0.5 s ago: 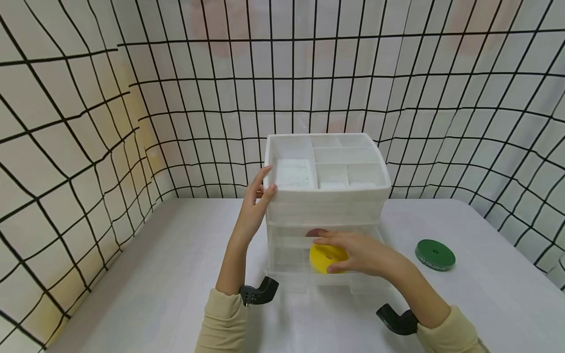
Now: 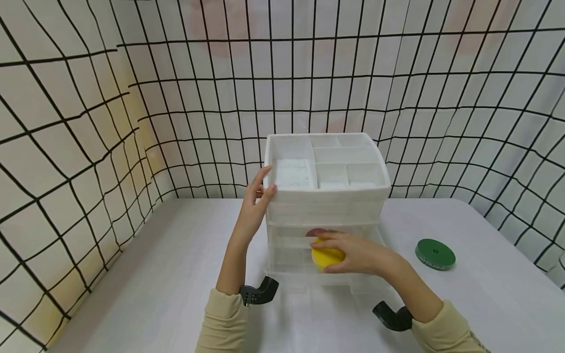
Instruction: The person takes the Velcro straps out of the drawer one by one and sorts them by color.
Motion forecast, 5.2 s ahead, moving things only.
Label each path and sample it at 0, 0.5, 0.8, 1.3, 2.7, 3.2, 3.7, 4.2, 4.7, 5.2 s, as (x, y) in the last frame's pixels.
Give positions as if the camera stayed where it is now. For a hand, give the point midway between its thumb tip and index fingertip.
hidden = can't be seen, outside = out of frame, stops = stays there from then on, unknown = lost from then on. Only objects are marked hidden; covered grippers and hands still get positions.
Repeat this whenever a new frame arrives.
yellow Velcro roll: (328, 255) (333, 252) (339, 252) (353, 251) (414, 258) (437, 264) (448, 272) (453, 279) stops
right hand: (321, 258) (326, 255) (331, 252) (343, 249) (410, 255) (428, 258) (437, 258) (442, 267) (442, 269) (441, 271)

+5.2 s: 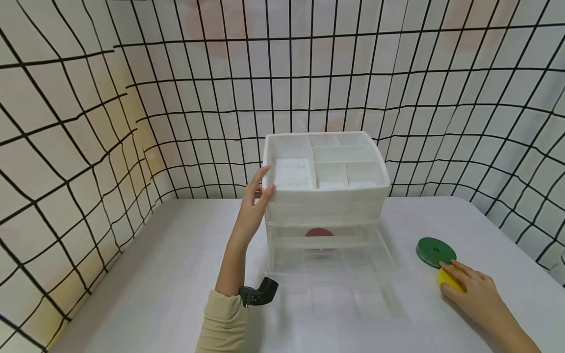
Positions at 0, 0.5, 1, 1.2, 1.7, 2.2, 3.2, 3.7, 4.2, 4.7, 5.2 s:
clear plastic drawer: (329, 258) (329, 258) (329, 258) (329, 258) (329, 258) (329, 258) (329, 258) (329, 257) (328, 253) (326, 246) (325, 242)
right hand: (442, 270) (443, 270) (438, 275) (433, 273) (426, 263) (416, 270) (384, 284) (371, 284) (370, 278) (364, 268) (359, 257)

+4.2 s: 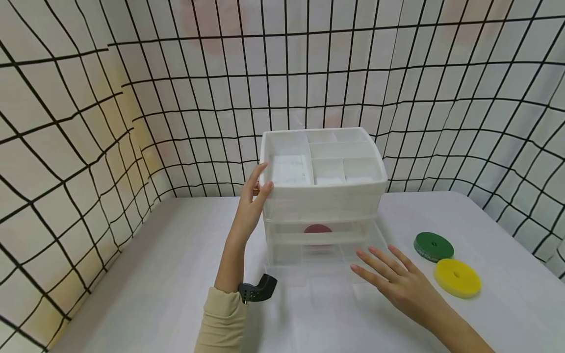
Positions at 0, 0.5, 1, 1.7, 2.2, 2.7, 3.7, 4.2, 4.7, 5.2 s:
clear plastic drawer: (327, 250) (325, 243) (324, 239) (322, 234) stops
right hand: (368, 274) (363, 265) (358, 254) (348, 239) (345, 233) (346, 231) (316, 251) (312, 249) (318, 245) (321, 245)

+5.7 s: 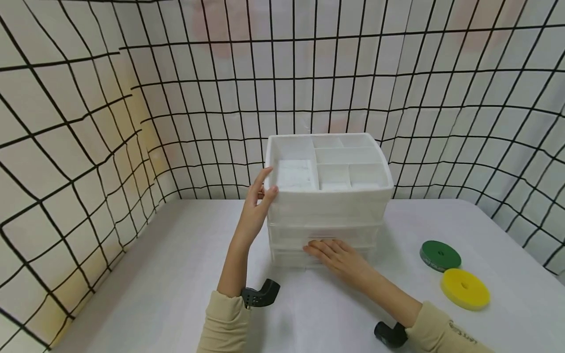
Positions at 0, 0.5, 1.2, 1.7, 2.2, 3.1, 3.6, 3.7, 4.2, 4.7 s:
clear plastic drawer: (323, 258) (324, 262) (324, 266) (326, 271) (327, 276) (329, 282) stops
right hand: (321, 251) (321, 259) (323, 274) (321, 284) (324, 297) (320, 327) (319, 332) (318, 328) (323, 298) (323, 285)

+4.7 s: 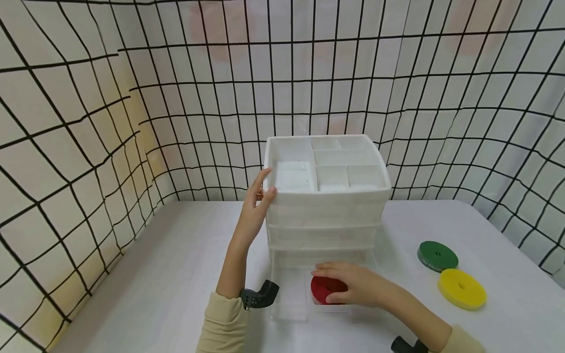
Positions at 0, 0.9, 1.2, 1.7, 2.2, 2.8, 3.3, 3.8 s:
red Velcro roll: (328, 288) (328, 285) (334, 279) (349, 276) (365, 278) (383, 280) (418, 286) (447, 294)
right hand: (322, 286) (320, 287) (326, 282) (340, 276) (354, 278) (372, 280) (405, 282) (433, 283)

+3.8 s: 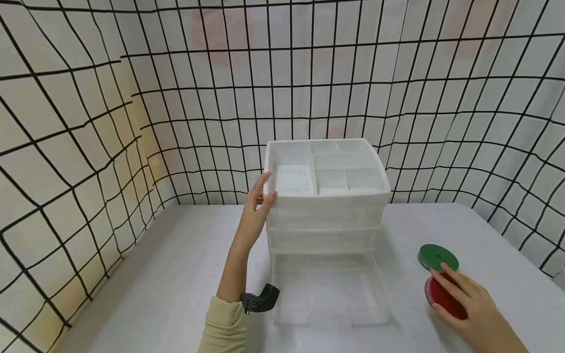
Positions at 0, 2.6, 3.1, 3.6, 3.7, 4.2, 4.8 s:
red Velcro roll: (447, 296) hidden hidden hidden (490, 331) stops

